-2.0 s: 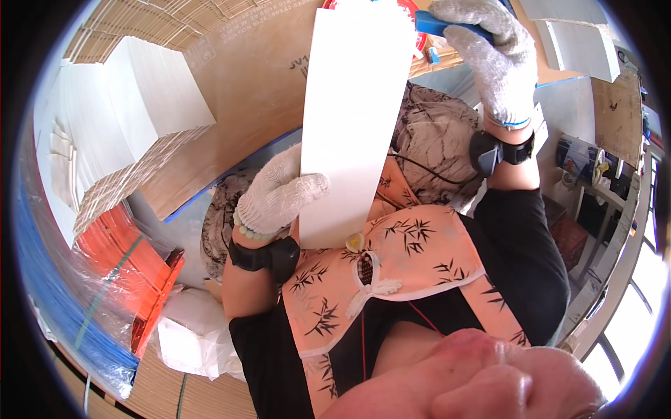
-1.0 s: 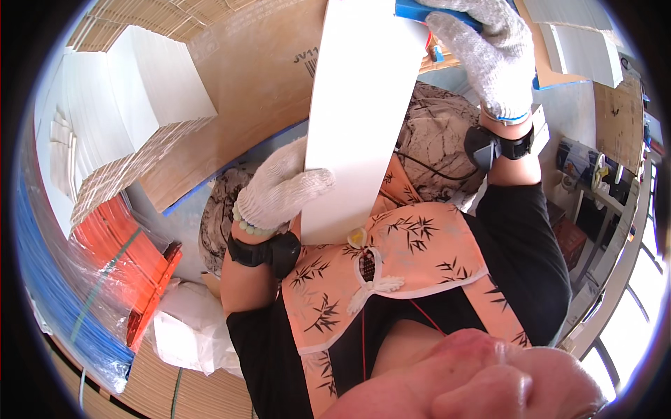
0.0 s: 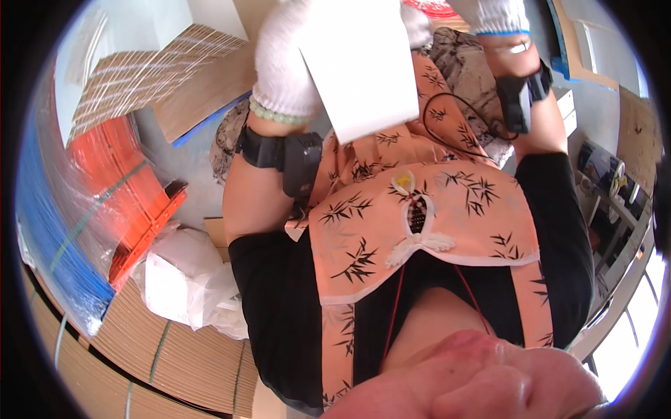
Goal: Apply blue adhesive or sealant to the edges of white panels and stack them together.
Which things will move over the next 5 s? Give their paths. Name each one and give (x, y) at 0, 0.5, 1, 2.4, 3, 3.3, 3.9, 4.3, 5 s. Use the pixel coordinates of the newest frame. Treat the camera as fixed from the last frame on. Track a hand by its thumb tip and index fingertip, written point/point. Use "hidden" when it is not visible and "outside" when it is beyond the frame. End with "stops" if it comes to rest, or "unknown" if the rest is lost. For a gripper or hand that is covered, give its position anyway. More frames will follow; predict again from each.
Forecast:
white panel with two holes: (356, 47) (220, 43) (180, 52) (180, 58) (178, 67) (160, 57) (161, 49) (165, 46) (161, 37)
blue applicator scraper: outside (397, 14) (375, 6) (369, 11) outside outside hidden hidden hidden
left hand: outside (107, 79)/outside (119, 78)/outside (103, 85)/outside (99, 119)/(171, 17) (78, 96)/(170, 1) (80, 73)/(166, 1) (82, 67)/outside (82, 61)/outside
right hand: outside (407, 23)/(396, 2) outside (371, 7)/outside outside outside outside outside outside

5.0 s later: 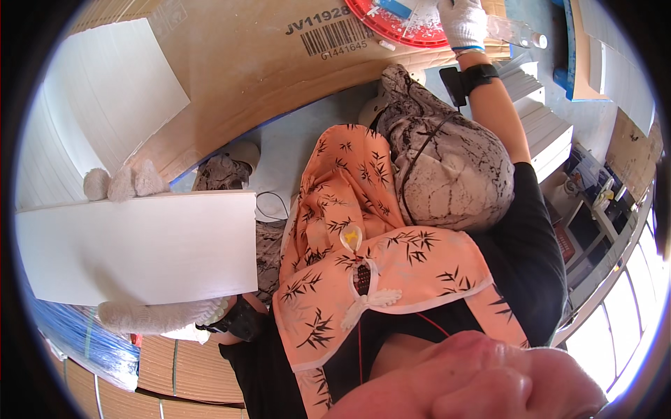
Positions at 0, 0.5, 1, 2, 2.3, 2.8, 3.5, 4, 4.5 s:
white panel with two holes: (134, 249) (149, 243) (139, 240) (147, 253) (148, 222) (148, 224) (145, 258) (145, 276) (145, 275)
blue applicator scraper: hidden (532, 4) (341, 79) (268, 164) (265, 167) (270, 163) (270, 174) (271, 175) (274, 167)
left hand: (93, 300)/(94, 191) (103, 300)/(93, 187) (116, 301)/(96, 178) (127, 305)/(83, 245) (107, 269)/(90, 214) (124, 296)/(88, 218) (122, 327)/(87, 237) (122, 349)/(82, 239) (124, 344)/(89, 234)
right hand: outside outside (379, 57)/(325, 55) (320, 175)/(272, 165) (311, 178)/(264, 170) (314, 175)/(270, 166) (307, 182)/(266, 177) (300, 189)/(263, 184) (307, 174)/(271, 169)

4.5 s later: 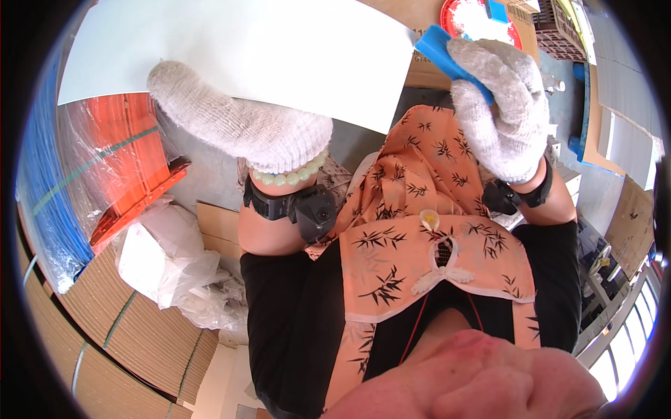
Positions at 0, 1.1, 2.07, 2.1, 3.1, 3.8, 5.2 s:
white panel with two holes: (239, 44) (238, 41) (251, 50) (248, 52) (382, 18) (334, 13) (338, 24)
blue applicator scraper: (449, 59) (445, 59) (440, 64) (439, 64) (517, 0) (486, 71) (482, 56)
left hand: (150, 5)/outside (158, 23)/outside (142, 74)/outside (143, 66)/outside outside outside (222, 14)/outside
right hand: (465, 83)/(457, 52) (462, 84)/(452, 52) (460, 86)/(449, 59) (460, 86)/(449, 59) (534, 23)/(524, 2) (493, 90)/(493, 60) (482, 77)/(486, 52)

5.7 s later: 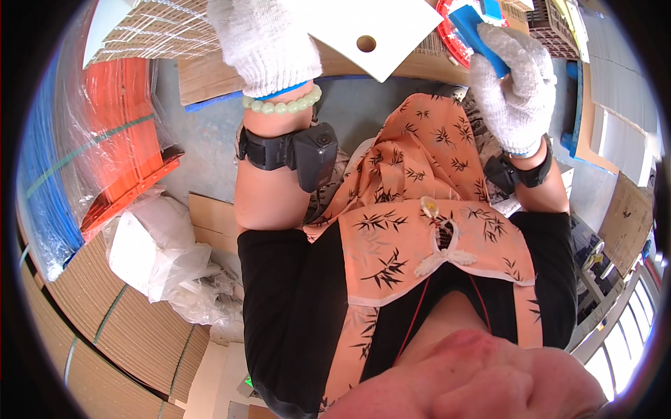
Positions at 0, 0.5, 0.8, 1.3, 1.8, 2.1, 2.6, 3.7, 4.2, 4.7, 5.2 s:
white panel with two holes: (344, 13) outside outside (449, 11) (459, 24) (456, 23) (402, 10) (408, 10) (417, 8) outside (565, 34)
blue applicator scraper: (477, 38) (509, 11) (507, 6) outside outside outside hidden (510, 63) (513, 66) (507, 50) (507, 50)
left hand: outside outside outside (431, 33)/(424, 7) (441, 45)/(438, 18) (441, 45)/(438, 17) (389, 3)/outside (395, 15)/outside (408, 14)/outside outside outside
right hand: (477, 58)/(480, 33) (527, 28)/(520, 6) (523, 26)/(519, 4) (567, 22)/(579, 4) (565, 23)/(579, 7) (561, 16)/outside unknown

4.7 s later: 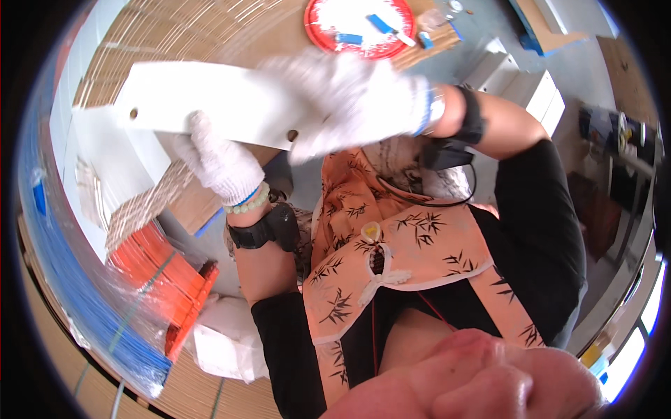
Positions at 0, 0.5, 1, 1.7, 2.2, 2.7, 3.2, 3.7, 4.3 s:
white panel with two holes: (220, 103) (329, 8) (487, 67) (487, 78) hidden hidden hidden hidden hidden
white panel with two holes: (161, 126) (161, 126) (161, 126) (161, 126) (161, 126) (161, 126) (166, 112) (214, 148) (205, 159)
left hand: (198, 112)/(188, 101) (215, 116)/(202, 98) (220, 111)/(215, 101) (228, 125)/(223, 120) (211, 126)/(220, 113) (168, 168)/(187, 133) (152, 213)/(165, 174) (159, 169)/(182, 125) (144, 182)/(184, 113)
right hand: (298, 156)/(266, 67) (356, 77)/outside (473, 74)/(489, 80) (469, 87)/(486, 95) (388, 6)/outside (183, 134)/(162, 124) (182, 110)/(186, 104) (277, 154)/(263, 151) (404, 47)/(402, 44)

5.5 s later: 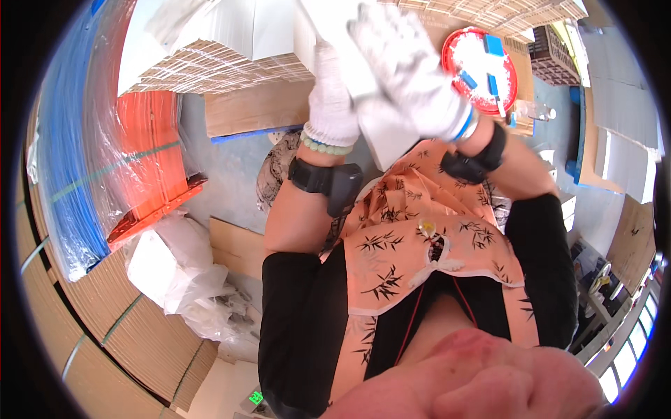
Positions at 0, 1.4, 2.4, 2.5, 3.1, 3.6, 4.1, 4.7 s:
white panel with two holes: (359, 68) (374, 34) (374, 65) (386, 68) (401, 65) (371, 32) (367, 68) (345, 61)
left hand: (315, 43)/(357, 26) (330, 40)/(320, 16) (330, 46)/(352, 29) (324, 58)/(358, 40) (372, 68)/(389, 49) (386, 53)/(389, 33) (339, 36)/(398, 30) (320, 19)/(393, 24)
right hand: (357, 99)/(353, 35) (411, 112)/(391, 99) (400, 66)/(370, 25) (403, 10)/outside (434, 85)/(414, 56) (391, 90)/(398, 41) (469, 90)/(465, 74) (522, 119)/(523, 120)

